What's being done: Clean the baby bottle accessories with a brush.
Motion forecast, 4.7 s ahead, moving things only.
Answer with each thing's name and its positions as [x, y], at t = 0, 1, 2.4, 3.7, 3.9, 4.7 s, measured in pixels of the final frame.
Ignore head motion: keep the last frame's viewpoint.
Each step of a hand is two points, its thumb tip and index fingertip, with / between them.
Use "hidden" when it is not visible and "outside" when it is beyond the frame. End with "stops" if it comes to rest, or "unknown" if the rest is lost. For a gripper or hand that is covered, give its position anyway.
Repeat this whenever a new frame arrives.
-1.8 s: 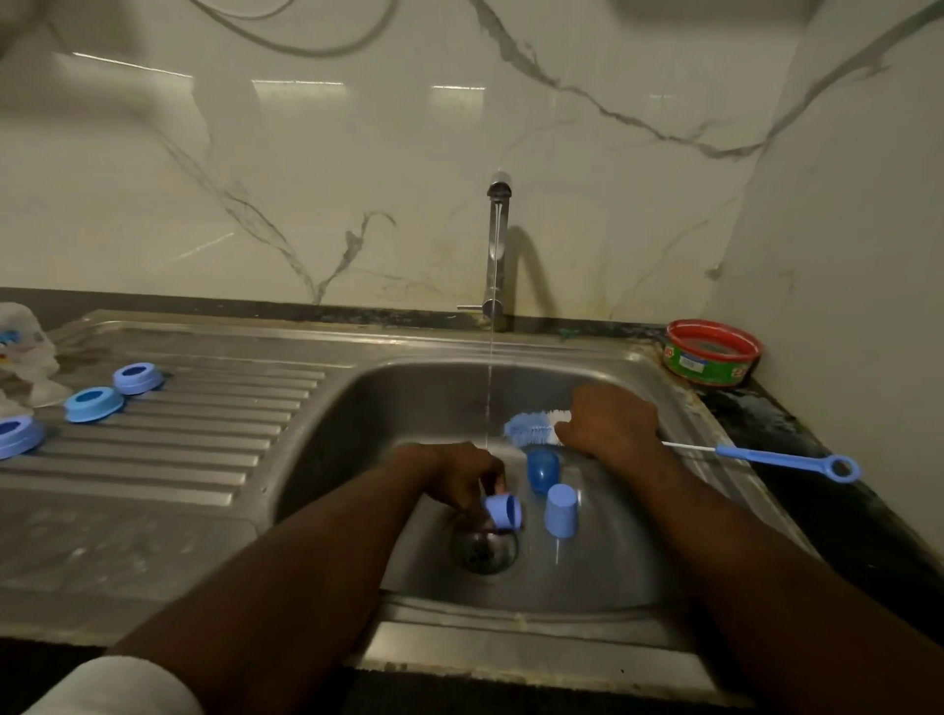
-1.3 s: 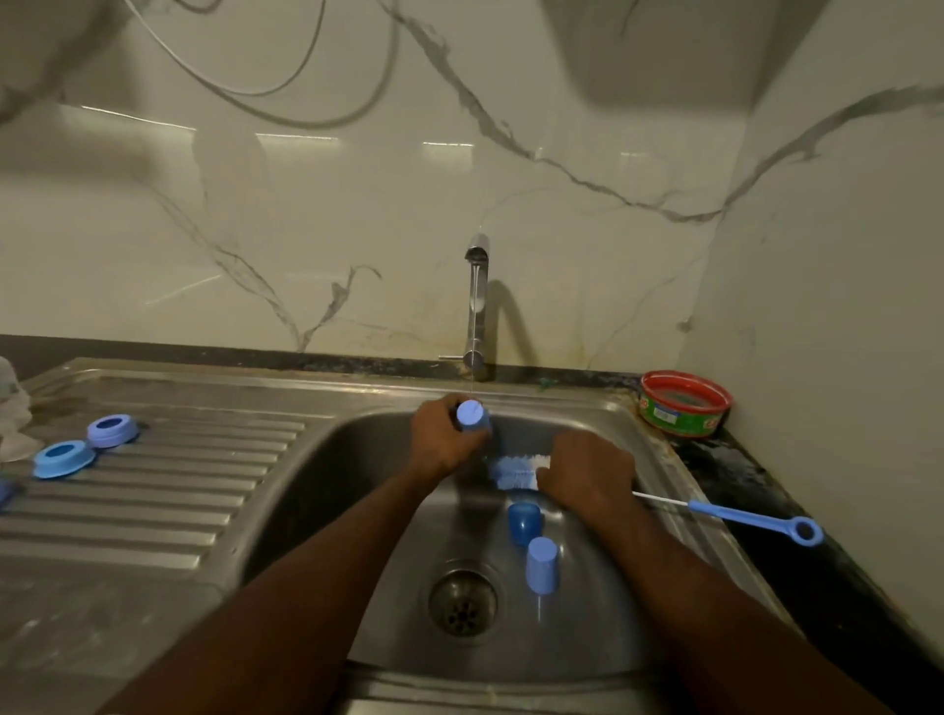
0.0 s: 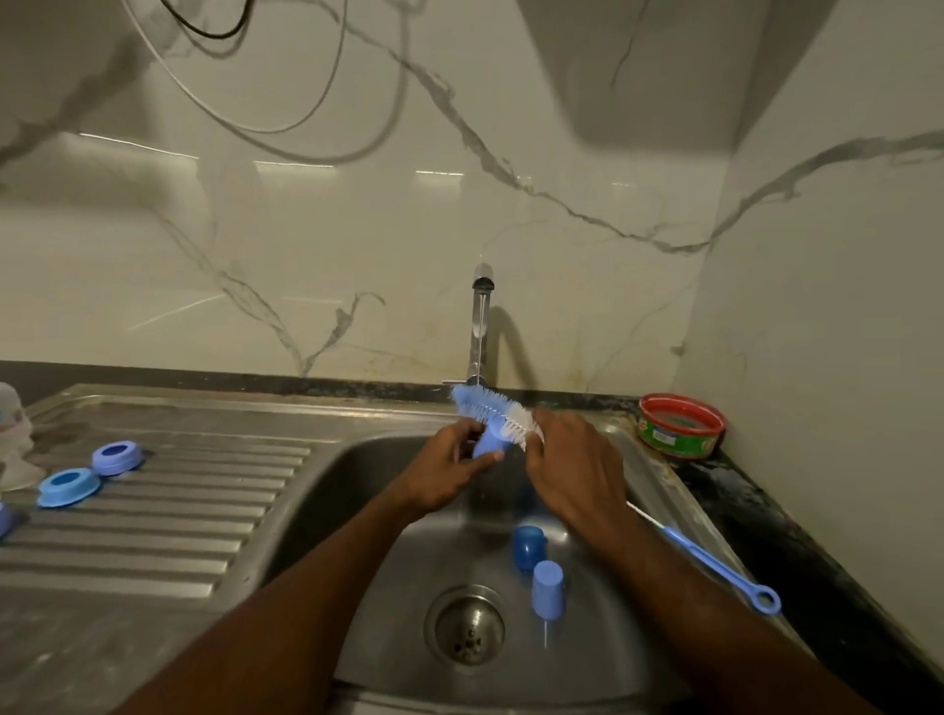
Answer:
blue and white bottle brush: [499, 413] [499, 414] [516, 397] [477, 416] [473, 420] [482, 415]
light blue bottle cap: [491, 441] [494, 446] [481, 430] [462, 431] [455, 430] [463, 431]
left hand: [500, 453]/[497, 430] [504, 453]/[503, 437] [483, 433]/[482, 429] [472, 422]/[474, 427] [467, 423]/[469, 425] [476, 426]/[476, 425]
right hand: [529, 430]/[533, 414] [525, 432]/[533, 413] [544, 418]/[551, 401] [510, 437]/[516, 412] [507, 438]/[509, 434] [519, 435]/[524, 418]

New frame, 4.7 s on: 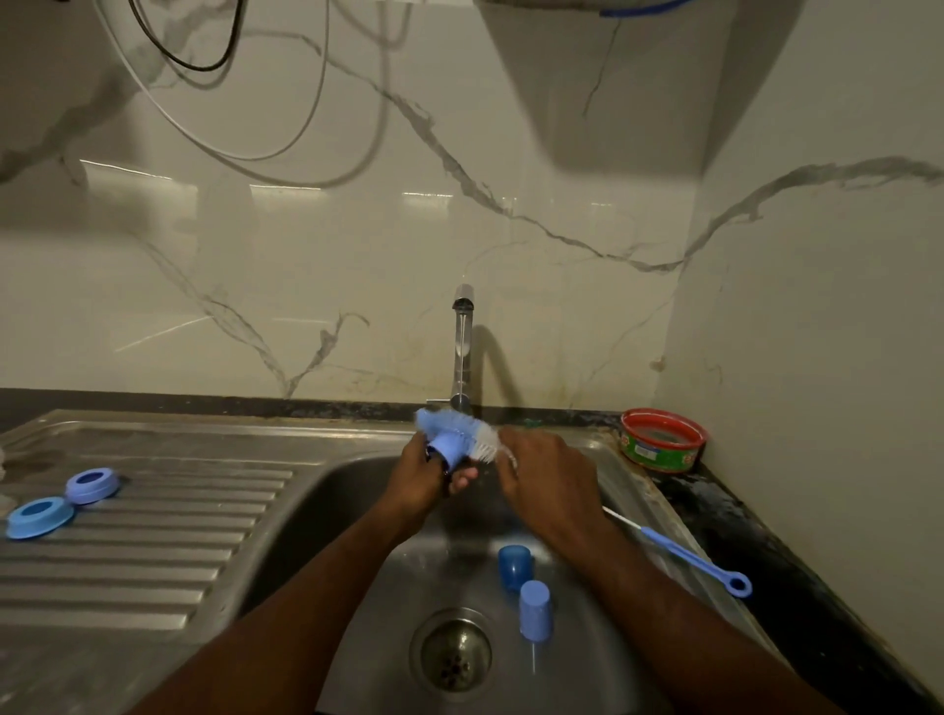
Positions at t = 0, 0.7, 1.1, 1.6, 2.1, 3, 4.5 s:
blue and white bottle brush: [465, 433] [463, 440] [474, 431] [458, 435] [455, 441] [460, 442] [455, 453]
left hand: [459, 445]/[459, 444] [454, 440]/[453, 445] [460, 441]/[455, 445] [447, 444]/[440, 440] [443, 448]/[434, 448] [443, 440]/[439, 442] [453, 440]/[443, 443]

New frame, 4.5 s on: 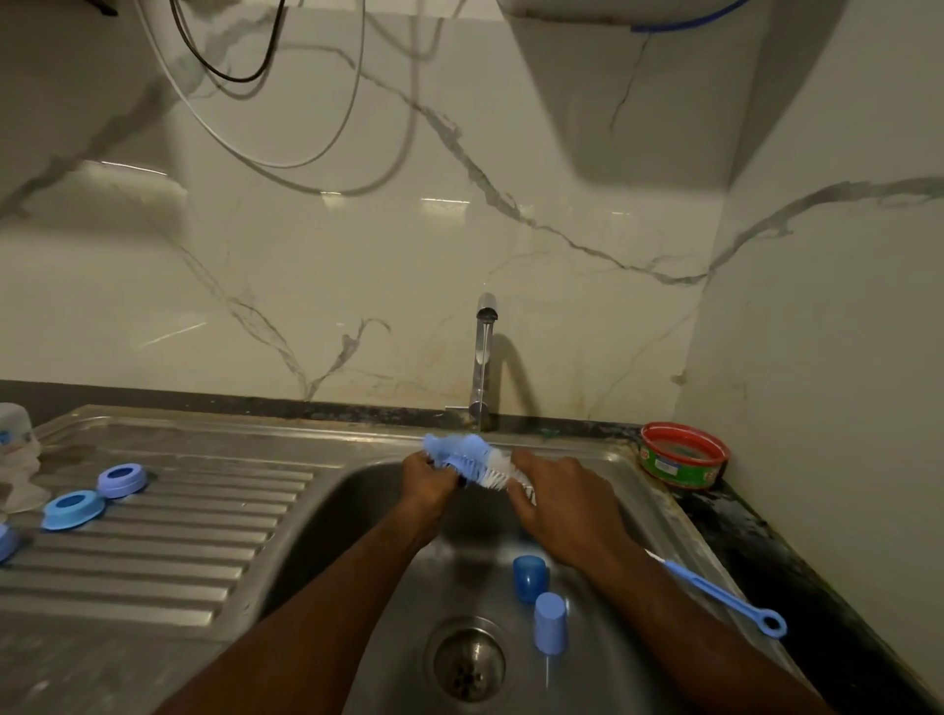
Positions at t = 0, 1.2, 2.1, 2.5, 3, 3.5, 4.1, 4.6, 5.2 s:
blue and white bottle brush: [475, 461] [502, 445] [479, 457] [495, 450] [508, 454] [478, 462] [551, 475] [551, 482] [536, 495]
light blue bottle cap: [463, 453] [470, 459] [461, 464] [469, 468] [470, 461] [451, 462] [470, 484] stops
left hand: [471, 448]/[461, 450] [482, 454]/[478, 454] [479, 452]/[480, 460] [478, 466]/[475, 465] [492, 457]/[494, 460] [469, 459]/[469, 454] [484, 478]/[486, 475] [488, 501]/[475, 476] [487, 497]/[483, 466]
right hand: [507, 474]/[510, 447] [526, 461]/[531, 439] [510, 471]/[514, 452] [518, 462]/[521, 446] [528, 470]/[531, 451] [507, 489]/[514, 459] [580, 487]/[587, 483] [579, 493]/[581, 481] [558, 497]/[562, 480]

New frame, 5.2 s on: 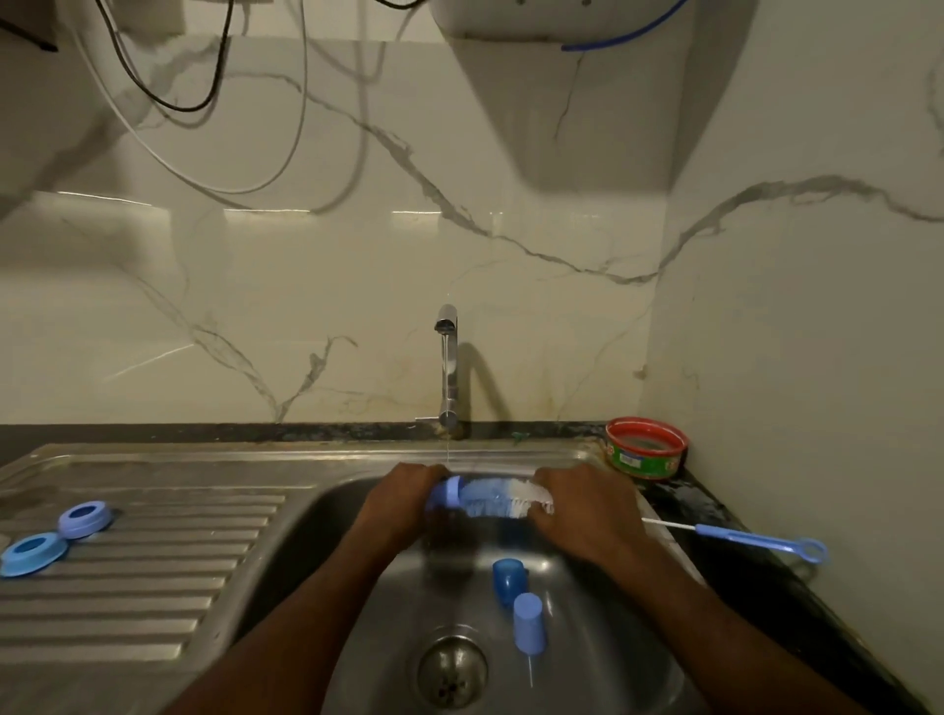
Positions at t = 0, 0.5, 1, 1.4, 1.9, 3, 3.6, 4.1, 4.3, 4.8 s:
blue and white bottle brush: [504, 498] [493, 476] [474, 484] [475, 487] [483, 482] [490, 483] [485, 495] [502, 483] [469, 494] [469, 503]
light blue bottle cap: [445, 494] [457, 471] [433, 477] [441, 478] [452, 476] [460, 480] [459, 493] [482, 486] [446, 487] [442, 496]
left hand: [459, 504]/[454, 474] [465, 493]/[464, 453] [446, 486]/[446, 457] [448, 497]/[451, 465] [456, 493]/[456, 455] [462, 493]/[466, 456] [463, 500]/[463, 470] [481, 510]/[486, 470] [467, 507]/[449, 451] [466, 513]/[452, 465]
right hand: [525, 499]/[529, 482] [509, 487]/[513, 469] [500, 488]/[506, 482] [497, 489]/[504, 483] [507, 486]/[514, 480] [507, 484]/[514, 472] [501, 492]/[508, 482] [520, 478]/[528, 472] [487, 496]/[491, 482] [483, 503]/[486, 488]

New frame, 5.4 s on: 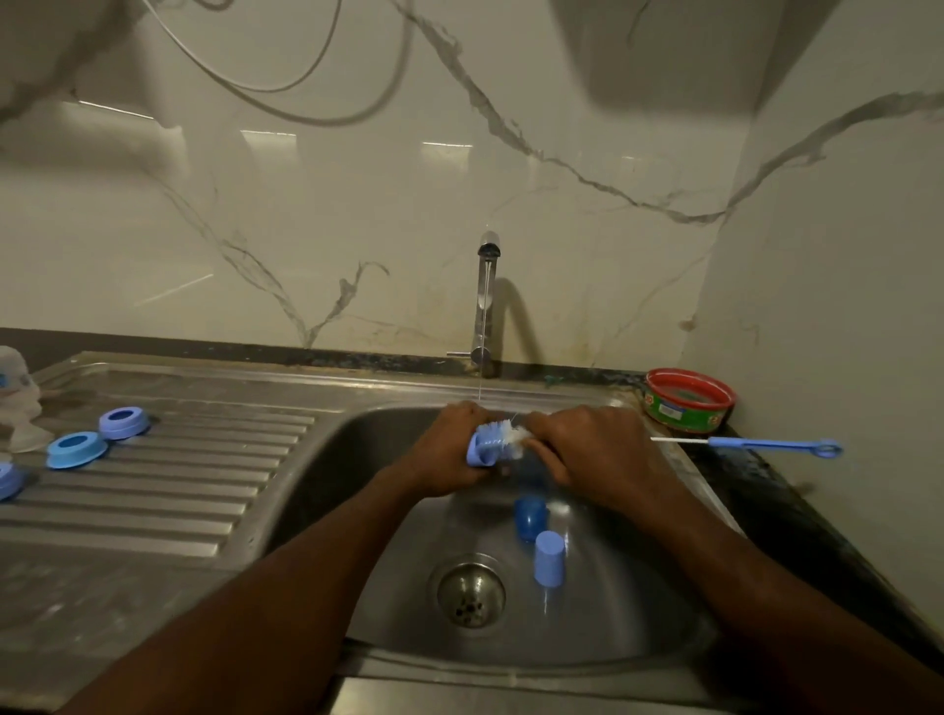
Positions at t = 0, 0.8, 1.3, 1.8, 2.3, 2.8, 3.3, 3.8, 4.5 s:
blue and white bottle brush: [503, 441] [538, 440] [531, 487] [532, 495] [529, 505] stops
light blue bottle cap: [481, 447] [476, 425] [480, 425] [474, 411] [482, 415] [477, 409] [473, 460] [476, 455] [473, 447]
left hand: [502, 467]/[500, 433] [487, 436]/[478, 407] [486, 438]/[471, 412] [483, 417]/[463, 391] [489, 426]/[466, 410] [488, 422]/[467, 406] [474, 459]/[483, 433] [488, 452]/[481, 430] [480, 438]/[463, 408]
right hand: [525, 434]/[530, 425] [569, 441]/[585, 446] [557, 474]/[572, 463] [551, 483]/[566, 471] [550, 492]/[565, 482] [548, 496]/[563, 488] stops

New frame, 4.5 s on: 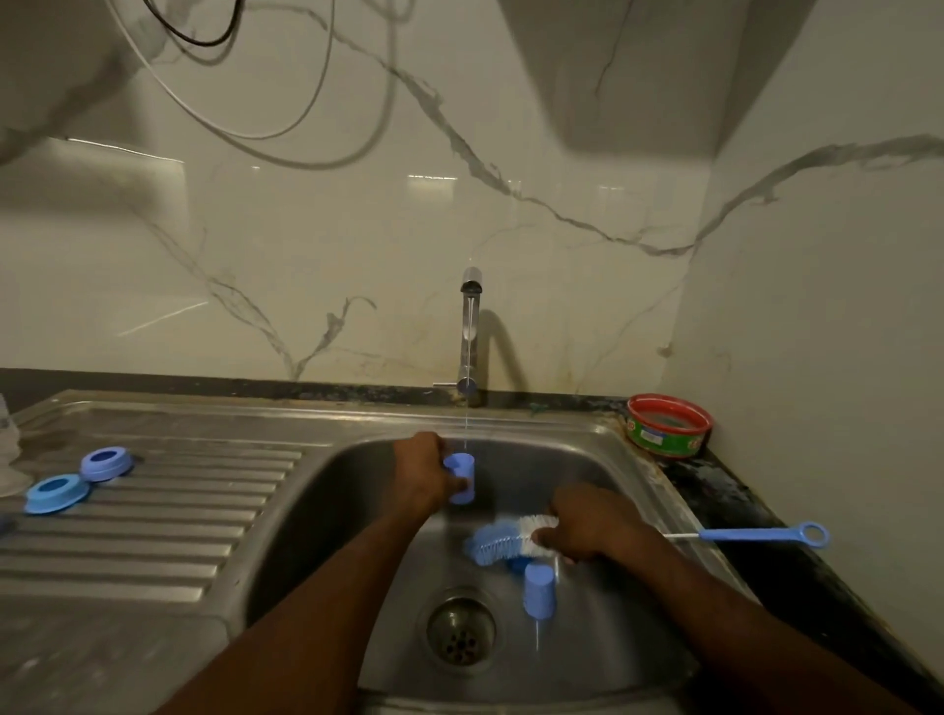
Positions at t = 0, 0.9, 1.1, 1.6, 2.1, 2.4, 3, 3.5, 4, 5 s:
blue and white bottle brush: [515, 538] [525, 517] [523, 501] [504, 449] [499, 406] [485, 436] [85, 426] [119, 465] [456, 454] [542, 500]
light blue bottle cap: [460, 478] [458, 495] [448, 489] [429, 440] [427, 424] [421, 474] [52, 499] [25, 508] [18, 517] [18, 517]
dark blue translucent bottle cap: [519, 565] [519, 565] [519, 565] [519, 565] [519, 565] [519, 565] [519, 565] [519, 565] [519, 565] [466, 472]
left hand: [467, 468]/[450, 439] [466, 507]/[459, 477] [456, 493]/[444, 464] [445, 455]/[423, 436] [437, 439]/[422, 424] [415, 482]/[409, 476] [37, 509]/[25, 464] [23, 533]/outside [367, 467]/[358, 438] [473, 491]/[461, 466]
right hand: [532, 530]/[550, 519] [550, 497]/[558, 481] [547, 487]/[559, 475] [535, 454]/[550, 451] [537, 427]/[549, 434] [521, 448]/[541, 460] [132, 436]/[165, 428] [170, 465]/[194, 461] [481, 460]/[498, 462] [575, 491]/[576, 494]

